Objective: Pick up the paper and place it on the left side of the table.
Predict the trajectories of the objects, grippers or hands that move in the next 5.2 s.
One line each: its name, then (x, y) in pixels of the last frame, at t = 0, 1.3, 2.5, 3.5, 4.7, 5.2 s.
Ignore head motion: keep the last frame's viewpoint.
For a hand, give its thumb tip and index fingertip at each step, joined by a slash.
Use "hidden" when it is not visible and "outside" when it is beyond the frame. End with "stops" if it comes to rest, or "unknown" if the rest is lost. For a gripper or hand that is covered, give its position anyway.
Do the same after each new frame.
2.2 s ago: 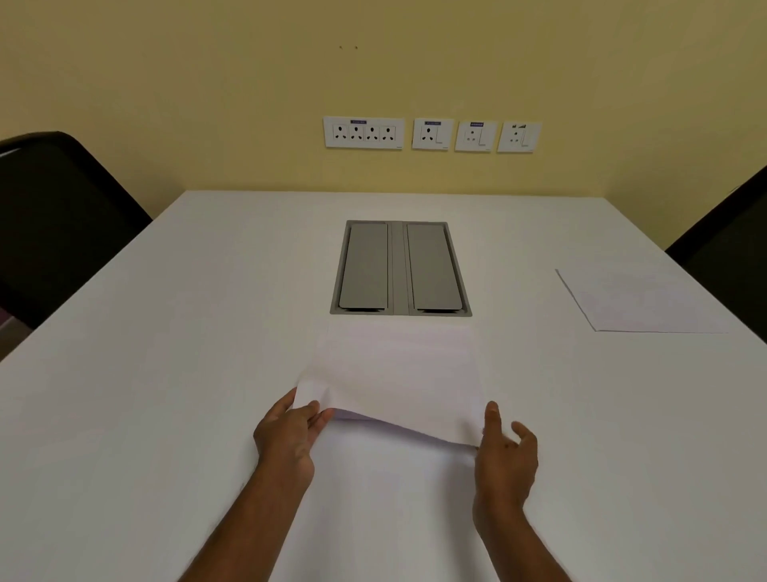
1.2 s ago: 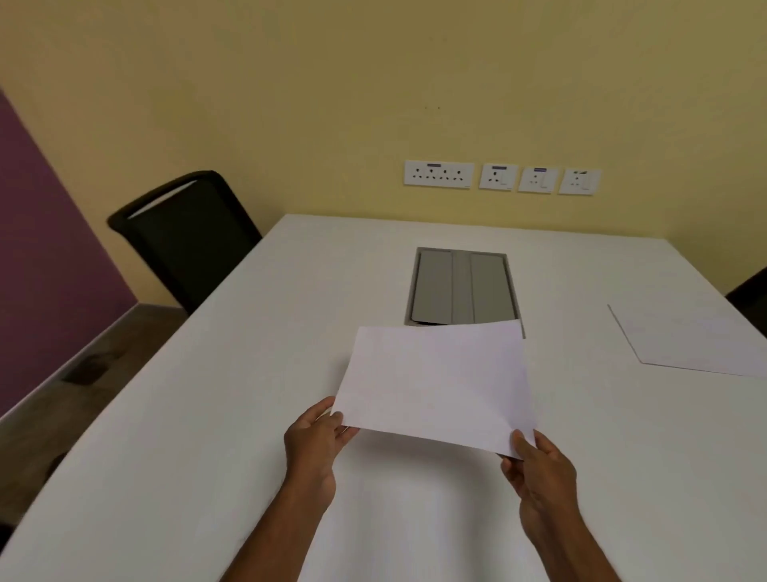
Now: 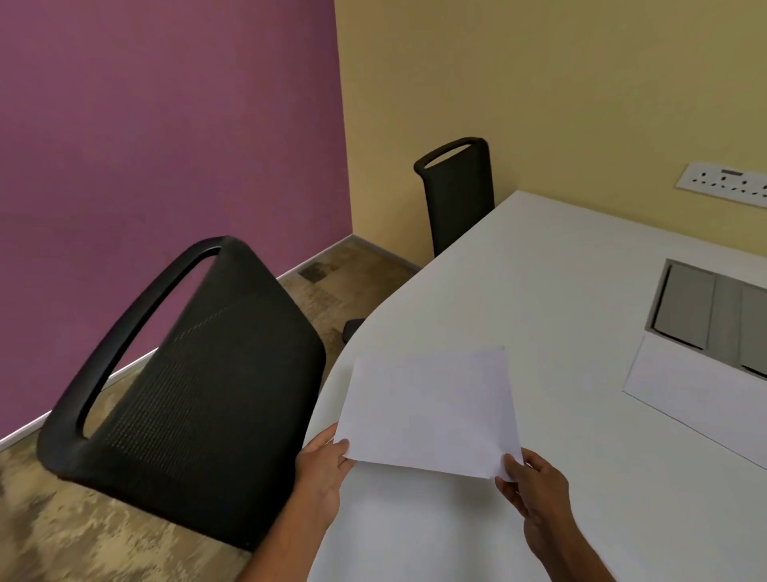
white paper sheet: (431, 412) (408, 444) (418, 434) stops
left hand: (349, 449)/(346, 428) (334, 472)/(330, 442) (400, 425)/(401, 385) outside (752, 405)/(729, 368) (676, 402)/(669, 373)
right hand: (506, 460)/(505, 453) (462, 479)/(477, 454) (507, 443)/(503, 438) outside outside outside

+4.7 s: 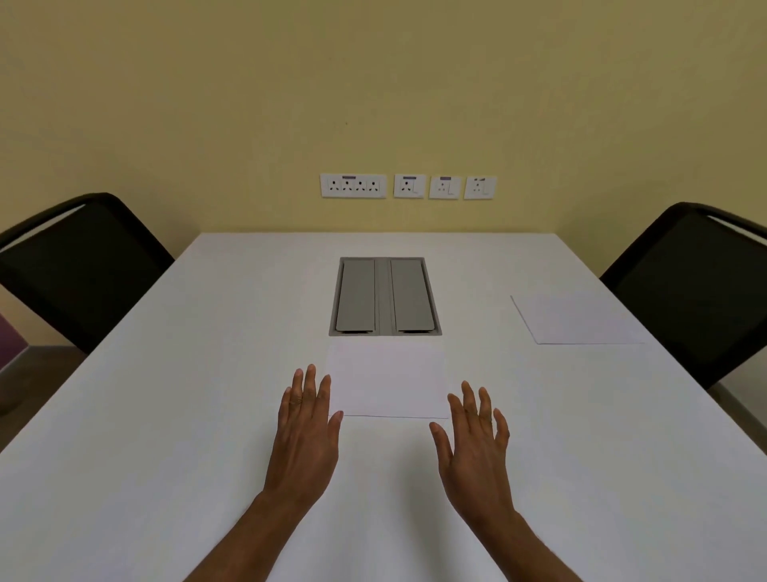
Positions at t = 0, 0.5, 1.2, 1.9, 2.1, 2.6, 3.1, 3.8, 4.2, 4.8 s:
white paper sheet: (386, 376) (386, 376) (386, 376) (391, 381) (389, 389) (360, 406) (266, 412) outside hidden hidden
left hand: (338, 411)/(327, 376) (336, 410)/(327, 383) (332, 417)/(328, 396) (326, 406)/(319, 395) (319, 410)/(317, 397) (257, 454)/(250, 417) (10, 544)/(10, 486) unknown
right hand: (438, 425)/(450, 399) (430, 420)/(441, 404) (435, 412)/(449, 396) (447, 423)/(458, 408) (450, 437)/(461, 421) (445, 464)/(451, 446) (402, 527)/(411, 496) outside unknown

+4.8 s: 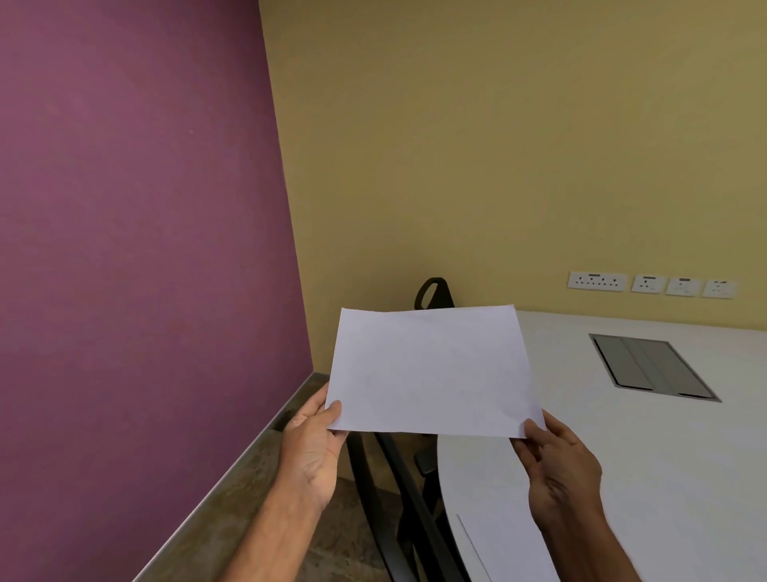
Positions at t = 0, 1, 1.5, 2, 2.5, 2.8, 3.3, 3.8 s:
white paper sheet: (434, 372) (384, 322) (426, 303) (461, 299) (485, 307) (498, 321) (500, 340) (499, 350)
left hand: (343, 406)/(338, 384) (328, 329)/(330, 320) (381, 310)/(385, 303) (425, 305)/(429, 302) (451, 314)/(456, 310) (464, 327)/(468, 326) (468, 345)/(472, 345) (471, 354)/(473, 353)
right hand: (523, 425)/(531, 412) (426, 357)/(433, 351) (466, 331)/(475, 328) (499, 315)/(508, 316) (523, 325)/(533, 327) (537, 338)/(546, 340) (537, 354)/(544, 357) (531, 365)/(538, 366)

